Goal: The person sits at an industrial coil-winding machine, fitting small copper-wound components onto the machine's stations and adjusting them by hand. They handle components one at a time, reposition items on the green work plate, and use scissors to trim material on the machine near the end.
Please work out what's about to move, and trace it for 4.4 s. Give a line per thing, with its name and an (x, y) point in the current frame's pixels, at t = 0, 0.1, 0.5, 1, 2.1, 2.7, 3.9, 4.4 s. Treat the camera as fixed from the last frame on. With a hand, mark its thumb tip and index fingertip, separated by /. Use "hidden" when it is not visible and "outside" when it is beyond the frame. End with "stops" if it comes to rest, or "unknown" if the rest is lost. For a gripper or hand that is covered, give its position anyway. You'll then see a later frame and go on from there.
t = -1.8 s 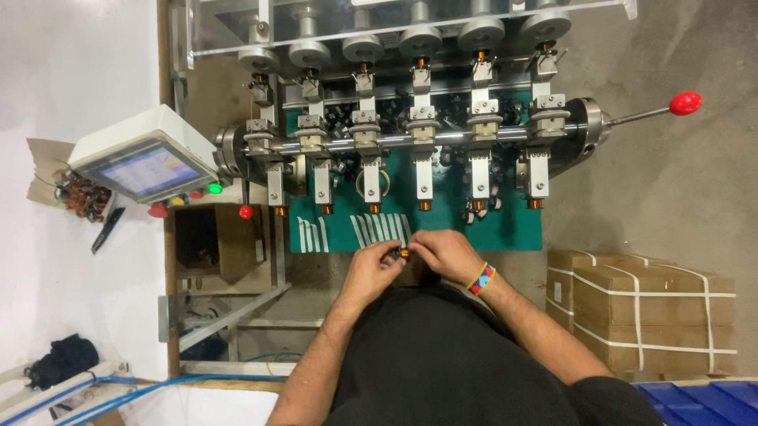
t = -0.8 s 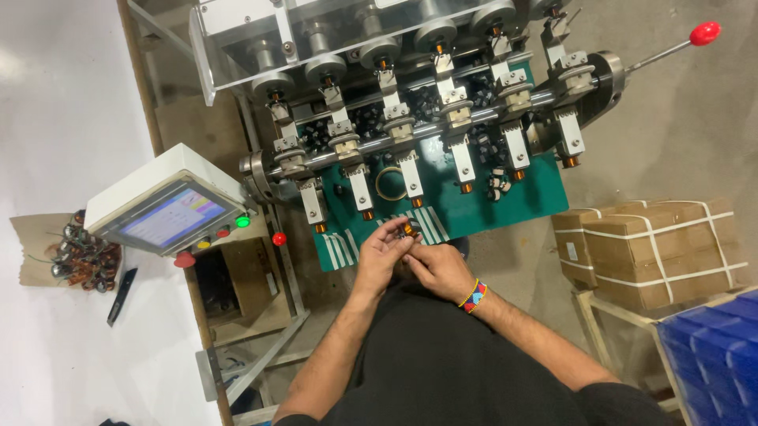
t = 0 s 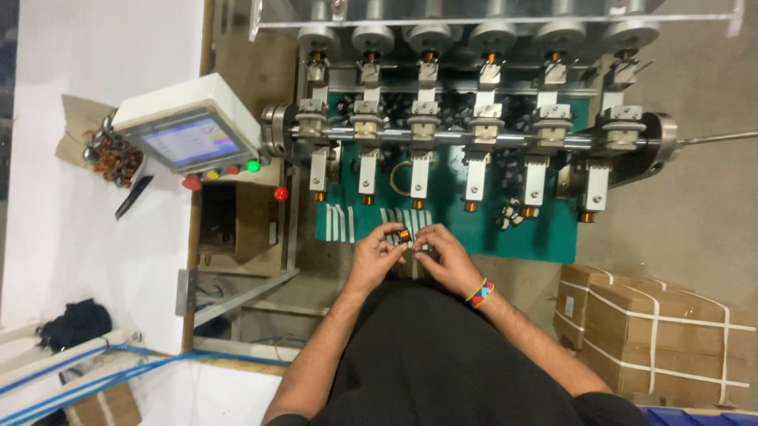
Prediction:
small copper-wound coil: (404, 235) (415, 234) (418, 241) (406, 246) (433, 248) (486, 223) hidden hidden
small copper-wound coil: hidden hidden hidden hidden hidden hidden (457, 237) (436, 234)
white tape strip: (416, 257) (424, 243) (430, 261) (410, 244) hidden hidden hidden hidden
left hand: (404, 247)/(401, 227) (415, 244)/(413, 222) (418, 250)/(425, 232) (395, 240)/(407, 237) (439, 257)/(439, 244) (377, 183)/(368, 169) (422, 240)/(421, 227) (434, 240)/(432, 223)
right hand: (417, 253)/(417, 245) (425, 247)/(423, 233) (432, 250)/(434, 243) (417, 247)/(418, 241) (447, 249)/(446, 241) (478, 235)/(481, 218) (452, 245)/(462, 227) (439, 261)/(458, 211)

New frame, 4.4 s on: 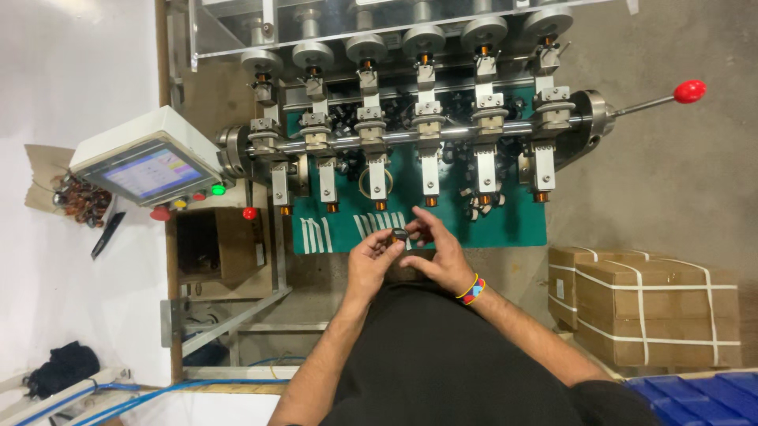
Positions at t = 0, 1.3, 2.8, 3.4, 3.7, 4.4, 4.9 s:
small copper-wound coil: (400, 235) (376, 245) (372, 249) (364, 238) (387, 245) (408, 251) (407, 251)
white tape strip: (401, 229) (401, 229) (401, 229) (370, 256) (391, 267) (411, 250) hidden
left hand: (400, 242)/(397, 226) (368, 255)/(380, 229) (375, 257)/(369, 240) (366, 248)/(361, 224) (385, 256)/(389, 238) (398, 247)/(410, 244) (413, 258)/(406, 239)
right hand: (405, 261)/(417, 211) (390, 258)/(386, 268) (403, 231)/(404, 213) (374, 257)/(375, 245) (394, 247)/(397, 228) (419, 240)/(423, 229) (417, 246)/(417, 241)

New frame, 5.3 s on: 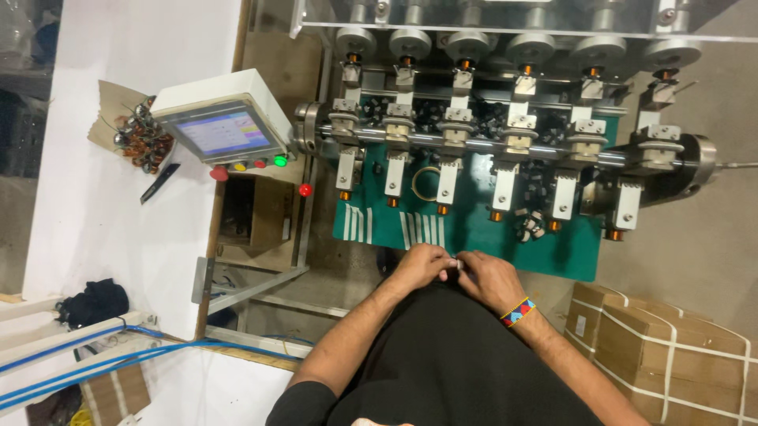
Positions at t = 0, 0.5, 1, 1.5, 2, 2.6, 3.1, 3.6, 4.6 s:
small copper-wound coil: (456, 265) (515, 237) hidden hidden hidden hidden hidden hidden hidden
small copper-wound coil: hidden hidden hidden (464, 245) (443, 258) (424, 242) (423, 235) (405, 250) (426, 249)
white tape strip: (442, 231) (442, 231) (442, 231) (442, 231) (442, 231) (442, 231) (442, 231) (442, 231) (441, 258)
left hand: (452, 262)/(451, 266) (387, 185)/(385, 161) (411, 209)/(412, 199) (424, 226)/(429, 232) (439, 269)/(439, 246) (426, 249)/(428, 230) (421, 244)/(426, 224) (406, 259)/(404, 240) (431, 259)/(437, 241)
right hand: (461, 271)/(459, 257) (499, 241)/(509, 225) (448, 273)/(452, 256) (463, 255)/(469, 235) (447, 288)/(439, 225) (439, 258)/(438, 259) (424, 264)/(426, 264) (443, 224)/(448, 212) (439, 274)/(440, 272)

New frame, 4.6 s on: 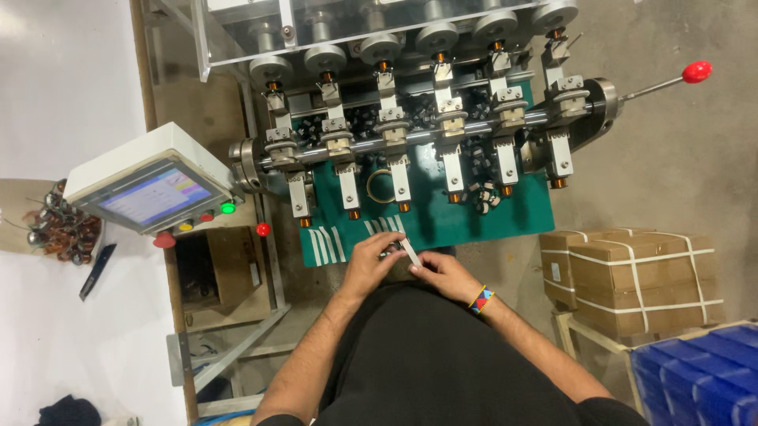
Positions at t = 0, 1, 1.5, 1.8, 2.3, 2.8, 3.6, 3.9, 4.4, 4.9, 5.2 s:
small copper-wound coil: (393, 247) (409, 242) (425, 252) (463, 218) (466, 221) (457, 234) hidden hidden hidden hidden hidden
small copper-wound coil: hidden hidden hidden hidden hidden (367, 247) (414, 245) (421, 240) (409, 239) (391, 242) (370, 227)
white tape strip: (410, 251) (418, 240) (430, 250) hidden hidden hidden hidden hidden hidden hidden hidden
left hand: (401, 255)/(401, 237) (411, 255)/(408, 219) (430, 250)/(420, 241) (360, 208)/(340, 197) (354, 184)/(354, 173) (378, 245)/(370, 233) (413, 253)/(404, 232) (416, 256)/(400, 219) (394, 242)/(405, 234) (388, 260)/(386, 235) (372, 235)/(368, 213)
right hand: (413, 267)/(413, 264) (425, 242)/(422, 235) (436, 255)/(433, 245) (458, 219)/(461, 208) (442, 292)/(443, 281) (437, 254)/(441, 238) (423, 256)/(415, 234) (427, 249)/(420, 231) (415, 248)/(415, 228) (388, 252)/(387, 216) (400, 250)/(391, 255)

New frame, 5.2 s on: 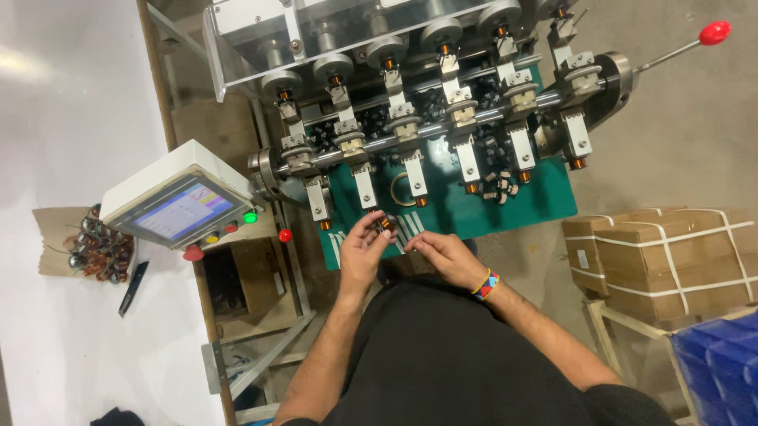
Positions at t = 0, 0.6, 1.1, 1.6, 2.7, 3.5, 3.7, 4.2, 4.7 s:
small copper-wound coil: (386, 224) (432, 230) (435, 223) (401, 241) (434, 244) (456, 238) (464, 238) (478, 241) (492, 229)
white tape strip: (418, 224) (418, 224) (418, 224) (418, 224) (445, 265) (461, 236) (471, 233) hidden hidden
left hand: (389, 231)/(383, 210) (434, 238)/(433, 220) (438, 234)/(428, 213) (400, 250)/(396, 239) (436, 252)/(439, 231) (456, 247)/(461, 226) (463, 255)/(455, 220) (474, 245)/(475, 241) (445, 247)/(442, 250)
right hand: (418, 245)/(409, 250) (452, 248)/(450, 251) (453, 260)/(453, 265) (426, 251)/(423, 250) (446, 248)/(448, 236) (468, 231)/(465, 222) (473, 234)/(467, 227) (488, 247)/(481, 232) (498, 231)/(493, 225)

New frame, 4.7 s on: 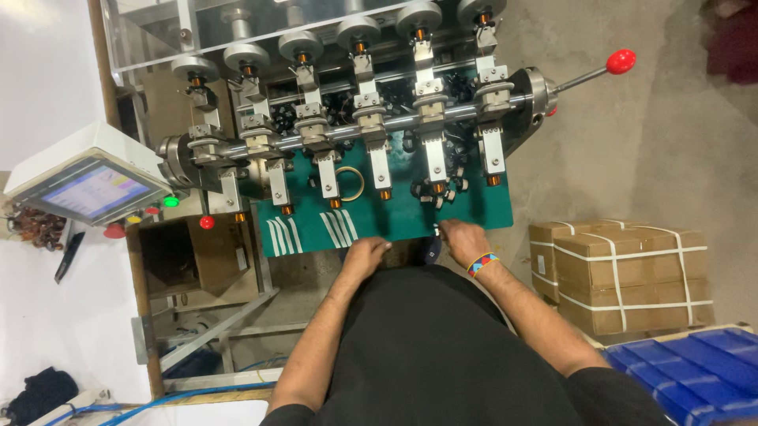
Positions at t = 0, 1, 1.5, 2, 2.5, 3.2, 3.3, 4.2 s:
roll of masking tape: (347, 183) (340, 192) (292, 181) stops
pile of small black components: (340, 109) (340, 109) (340, 109) (338, 135) (377, 123) (352, 116) (351, 114) (340, 108)
left hand: (391, 242)/(389, 244) (361, 209)/(358, 196) (321, 158)/(304, 145) (309, 115)/(289, 91) (355, 145)/(336, 119) (376, 156)/(352, 149) (373, 161)/(349, 162) (355, 289)/(358, 286)
right hand: (443, 232)/(440, 225) (451, 275)/(454, 271) (455, 284)/(457, 283) (476, 320)/(475, 317) (477, 314)/(478, 314) (475, 294)/(475, 294) (475, 294)/(475, 294) (446, 137)/(447, 111)

